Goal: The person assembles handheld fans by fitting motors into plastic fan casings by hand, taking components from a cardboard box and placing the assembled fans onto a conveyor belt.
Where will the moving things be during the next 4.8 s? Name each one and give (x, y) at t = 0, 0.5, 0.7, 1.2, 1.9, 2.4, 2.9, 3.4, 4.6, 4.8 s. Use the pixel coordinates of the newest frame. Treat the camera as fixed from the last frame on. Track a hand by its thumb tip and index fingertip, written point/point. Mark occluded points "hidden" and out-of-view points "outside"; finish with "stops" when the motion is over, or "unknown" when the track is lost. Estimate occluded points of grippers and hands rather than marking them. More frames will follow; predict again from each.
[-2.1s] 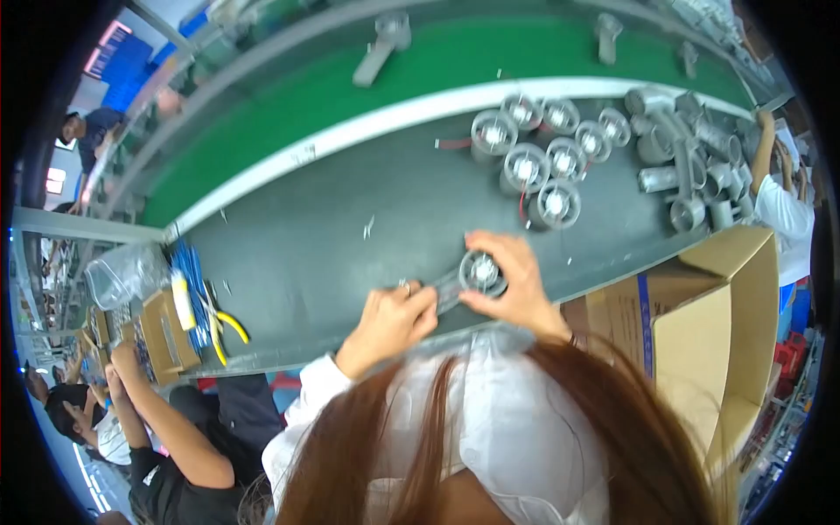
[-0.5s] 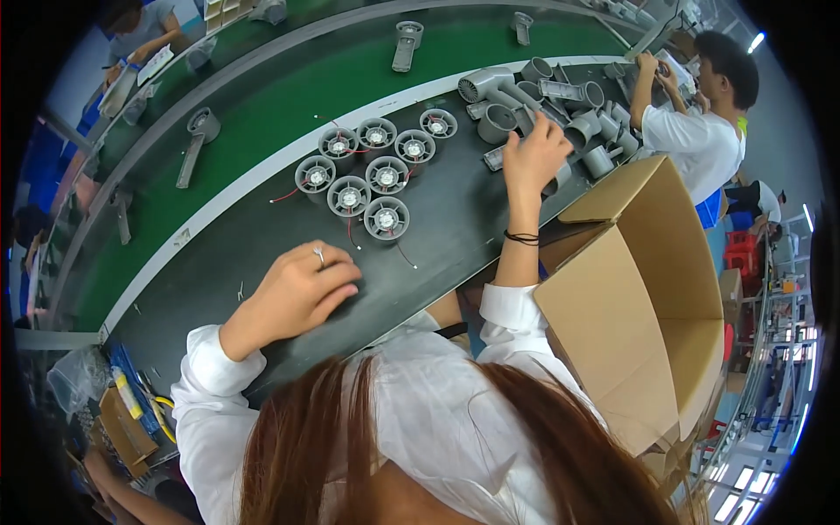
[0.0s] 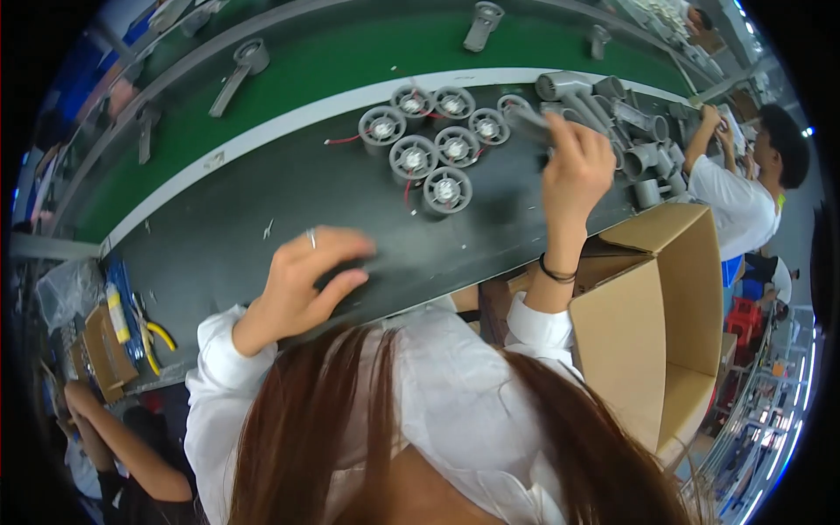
gray plastic fan casing: (549, 131) (357, 215) (314, 206) (348, 244) (364, 252) (372, 253) (358, 251) (378, 256) (387, 248) (390, 244)
round gray motor with red wire: (448, 192) (448, 192) (448, 192) (452, 208) (454, 225) (470, 230) (416, 237) (430, 266) (405, 262) (405, 257)
left hand: (362, 278)/(366, 247) (302, 248)/(312, 226) (282, 263)/(305, 251) (317, 265)/(321, 258) (374, 276)/(356, 226) (387, 282)/(365, 225) (355, 287)/(333, 220) (367, 286)/(363, 240) (380, 266)/(372, 260) (379, 264)/(372, 256)
right hand: (560, 142)/(550, 114) (416, 208)/(411, 183) (465, 198)/(475, 160) (452, 222)/(458, 174) (473, 250)/(444, 210) (456, 241)/(472, 195) (394, 257)/(422, 203) (405, 289)/(435, 228) (414, 290)/(392, 232) (415, 283)/(394, 226)

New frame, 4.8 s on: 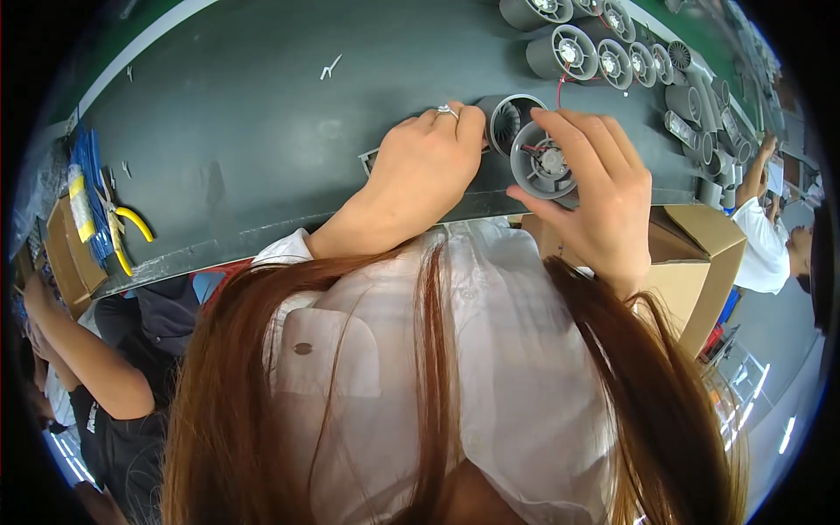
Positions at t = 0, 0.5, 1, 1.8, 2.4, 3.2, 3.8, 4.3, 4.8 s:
gray plastic fan casing: (499, 129) (481, 146) (446, 162) (455, 131) (447, 127) (450, 130) (441, 135) (445, 140) (438, 151)
round gray motor with red wire: (549, 161) (526, 158) (491, 176) (483, 180) (490, 158) (500, 139) (481, 135) (483, 135) (478, 148)
left hand: (466, 148)/(464, 135) (447, 158)/(452, 141) (424, 174)/(432, 153) (432, 163)/(434, 148) (424, 159)/(425, 137) (426, 154)/(429, 139) (413, 156)/(416, 142) (429, 156)/(415, 151) (406, 169)/(395, 175)
right hand: (528, 190)/(543, 115) (501, 209)/(536, 109) (459, 217)/(516, 120) (498, 167)/(502, 150) (472, 144)/(505, 115) (451, 143)/(525, 84) (426, 155)/(492, 85) (430, 163)/(499, 93) (444, 167)/(493, 107)

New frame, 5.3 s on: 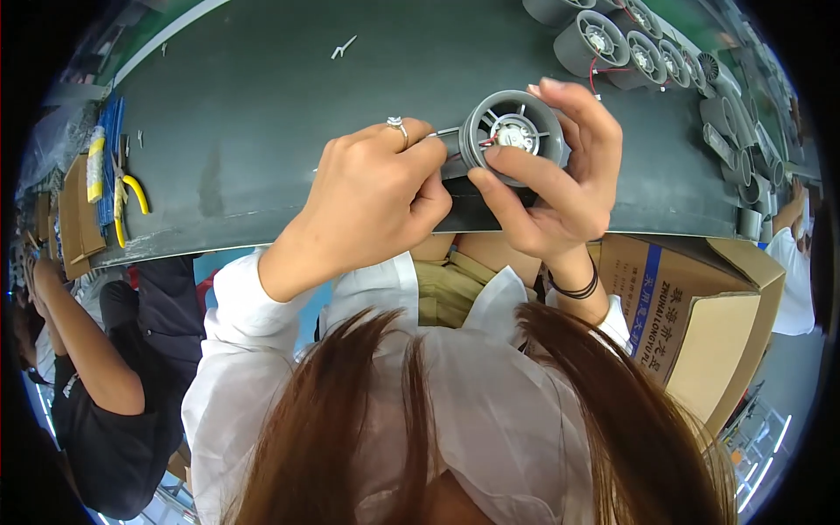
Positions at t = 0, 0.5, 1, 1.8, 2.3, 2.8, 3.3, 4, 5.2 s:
gray plastic fan casing: (469, 142) (467, 149) (465, 155) (463, 162) (463, 169) (463, 159) (465, 157) (387, 25) hidden
round gray motor with red wire: (513, 138) (512, 140) (511, 146) (509, 151) (506, 154) (504, 158) (501, 154) outside hidden
left hand: (428, 173)/(419, 171) (409, 178)/(415, 167) (414, 183)/(418, 172) (401, 193)/(410, 179) (388, 200)/(385, 195) (396, 204)/(393, 193) (390, 203)/(392, 190) (302, 47)/(302, 78) (456, 89)/(407, 112)
right hand: (474, 168)/(492, 150) (475, 168)/(498, 143) (471, 176)/(494, 138) (476, 185)/(500, 154) (475, 187)/(497, 153) (482, 188)/(499, 129) (475, 177)/(501, 108) (533, 156)/(531, 142) (681, 143)/(693, 120)

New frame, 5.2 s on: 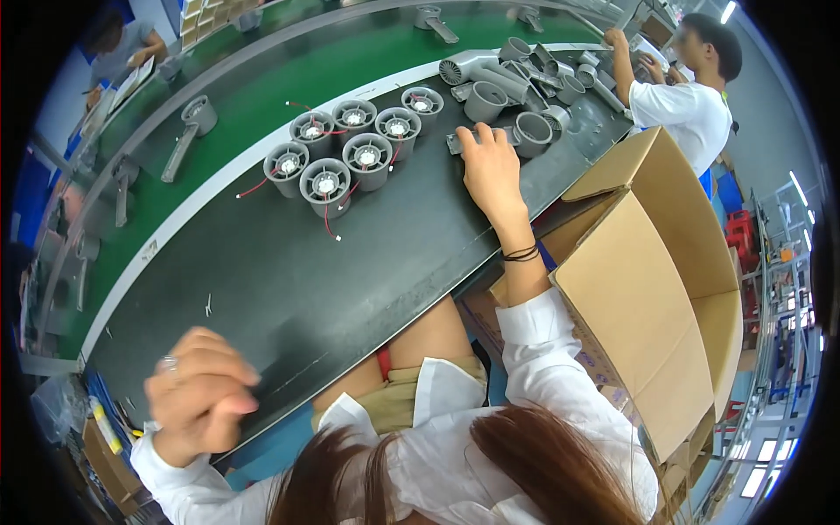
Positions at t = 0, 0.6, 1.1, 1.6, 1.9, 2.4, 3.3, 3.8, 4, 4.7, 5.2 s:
gray plastic fan casing: (517, 135) (337, 275) (285, 291) (286, 292) (262, 284) (279, 292) (301, 311) (298, 307) (303, 302) (292, 304) (288, 305)
round gray motor with red wire: (325, 185) (325, 185) (325, 185) (325, 193) (331, 202) (339, 167) (355, 315) (335, 313) (306, 336) (320, 333) (330, 314)
left hand: (223, 361)/(225, 372) (288, 320)/(290, 312) (295, 323)/(271, 285) (290, 321)/(276, 291) (255, 288)/(277, 321) (279, 312)/(275, 298) (306, 343)/(285, 312) (299, 332)/(286, 329) (301, 328)/(288, 320) (292, 338)/(283, 329) (295, 336)/(283, 327)
right hand: (471, 160)/(464, 133) (337, 359)/(302, 343) (334, 309)/(302, 316) (340, 206)/(306, 174) (337, 219)/(308, 176) (339, 194)/(322, 143) (355, 335)/(339, 284) (334, 315)/(318, 280) (308, 324)/(288, 307) (310, 338)/(308, 300) (312, 342)/(308, 273)

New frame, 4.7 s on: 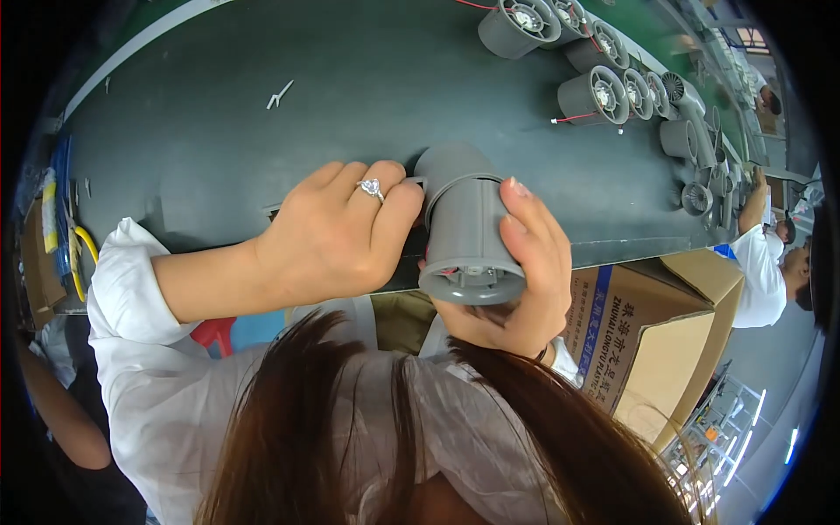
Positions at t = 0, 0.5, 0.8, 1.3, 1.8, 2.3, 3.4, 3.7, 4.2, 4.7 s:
gray plastic fan casing: (441, 175) (421, 176) (390, 197) (360, 207) (394, 211) (385, 209) (409, 209) (486, 161) outside outside
round gray motor with red wire: (471, 247) (487, 227) (470, 193) (464, 201) (469, 205) (469, 196) (462, 203) (475, 170) outside outside
left hand: (389, 208)/(392, 192) (400, 211)/(400, 193) (398, 209)/(388, 186) (402, 225)/(385, 201) (388, 234)/(397, 218) (373, 227)/(391, 211) (345, 237)/(349, 221) (365, 238)/(345, 201) outside outside
right hand: (444, 239)/(508, 206) (434, 241)/(507, 163) (419, 218)/(511, 111) (406, 237)/(465, 133) (413, 237)/(463, 146) (416, 246)/(465, 188) (430, 238)/(466, 144) (439, 212)/(507, 127) (480, 188)/(527, 140) (672, 178)/(701, 176)

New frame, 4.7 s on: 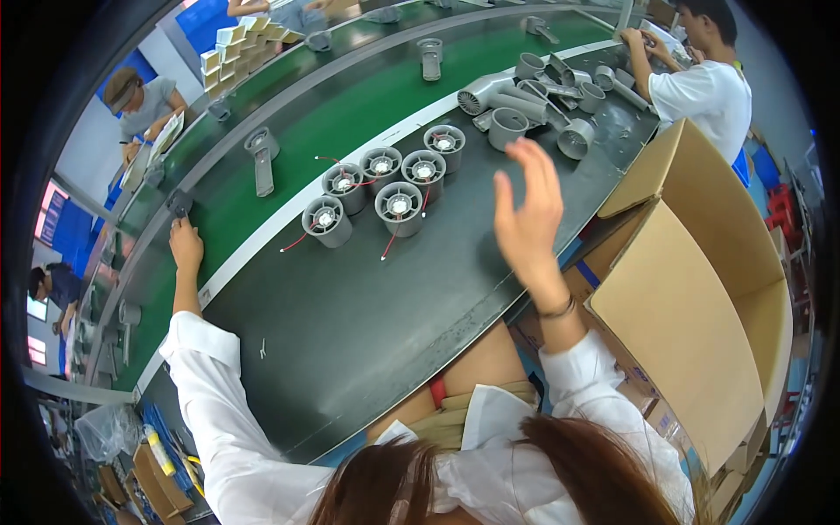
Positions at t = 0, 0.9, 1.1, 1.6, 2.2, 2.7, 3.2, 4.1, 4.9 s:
gray plastic fan casing: (180, 207) (136, 338) (136, 338) hidden hidden hidden hidden hidden hidden
gray plastic fan casing: (508, 129) (430, 286) (394, 302) (306, 300) (337, 317) (362, 335) (362, 339) (358, 340) (361, 348)
round gray motor with red wire: (399, 207) (399, 207) (399, 207) (404, 204) (404, 293) (423, 296) (381, 314) (340, 332) (384, 330)
left hand: (196, 224)/(187, 218) (350, 372)/(330, 311) (360, 360)/(388, 339) (277, 323)/(334, 322) (319, 355)/(317, 329) (348, 380)/(330, 342) (352, 381)/(330, 347) (354, 374)/(340, 345) (351, 357)/(348, 340)
right hand: (502, 179)/(511, 151) (490, 253)/(458, 265) (435, 244)/(396, 271) (415, 219)/(409, 177) (415, 319)/(399, 277) (418, 327)/(407, 262) (393, 325)/(364, 274) (368, 323)/(350, 345) (403, 306)/(391, 367)

